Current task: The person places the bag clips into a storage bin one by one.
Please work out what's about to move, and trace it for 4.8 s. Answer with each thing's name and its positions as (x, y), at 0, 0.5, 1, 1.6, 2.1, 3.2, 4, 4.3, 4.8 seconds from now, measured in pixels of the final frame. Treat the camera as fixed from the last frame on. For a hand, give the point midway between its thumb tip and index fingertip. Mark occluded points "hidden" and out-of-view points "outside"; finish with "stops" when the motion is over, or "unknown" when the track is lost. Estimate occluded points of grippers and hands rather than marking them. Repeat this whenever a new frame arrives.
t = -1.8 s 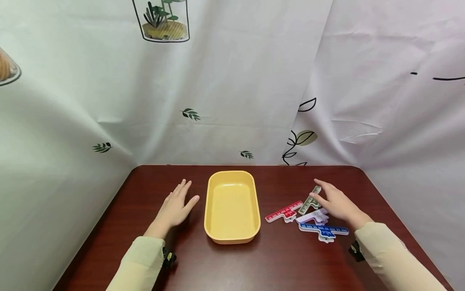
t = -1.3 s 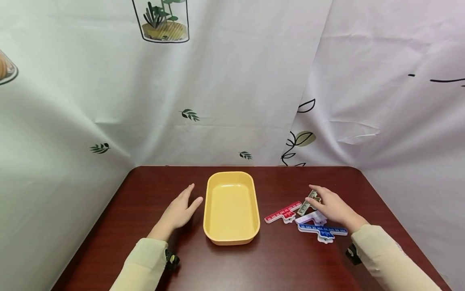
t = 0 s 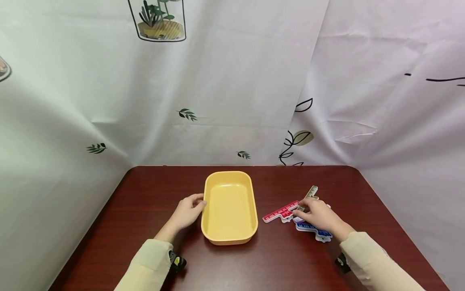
red bag clip: (282, 212) (282, 212) (282, 212) (281, 211) (282, 205) (278, 205) (276, 203) (275, 202) (272, 201)
right hand: (294, 212) (289, 215) (286, 219) (282, 217) (284, 208) (285, 202) (282, 200) (281, 199) (279, 197)

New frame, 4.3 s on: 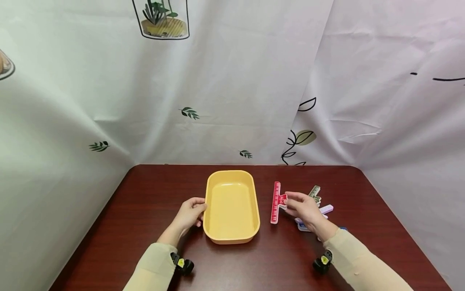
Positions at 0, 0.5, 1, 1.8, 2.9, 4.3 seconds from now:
red bag clip: (278, 202) (274, 201) (272, 199) (267, 200) (262, 200) (252, 203)
right hand: (284, 199) (281, 197) (278, 195) (273, 196) (268, 196) (256, 198)

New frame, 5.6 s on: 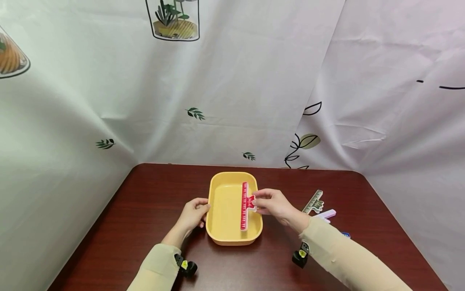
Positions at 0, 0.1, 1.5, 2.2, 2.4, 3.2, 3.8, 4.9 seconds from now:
red bag clip: (246, 205) (246, 205) (234, 205) (230, 206) (228, 207) (222, 209) (221, 209) (216, 209)
right hand: (250, 201) (249, 201) (237, 200) (233, 202) (230, 203) (223, 205) (221, 204) (215, 204)

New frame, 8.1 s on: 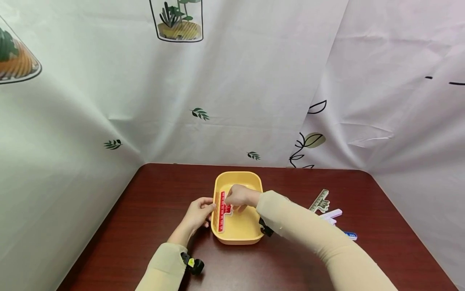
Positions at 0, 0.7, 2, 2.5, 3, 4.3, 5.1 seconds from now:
right hand: (222, 206) (225, 203) (231, 202) (233, 201) (235, 199) (249, 200) (258, 199)

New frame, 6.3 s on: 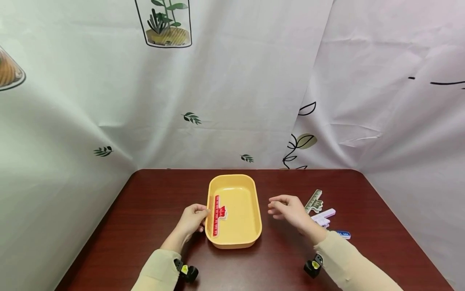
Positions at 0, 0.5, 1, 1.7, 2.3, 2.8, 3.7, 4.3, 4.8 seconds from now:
right hand: (268, 203) (278, 204) (289, 203) (300, 203) (315, 200) (321, 200) (322, 205) (320, 207) (318, 207)

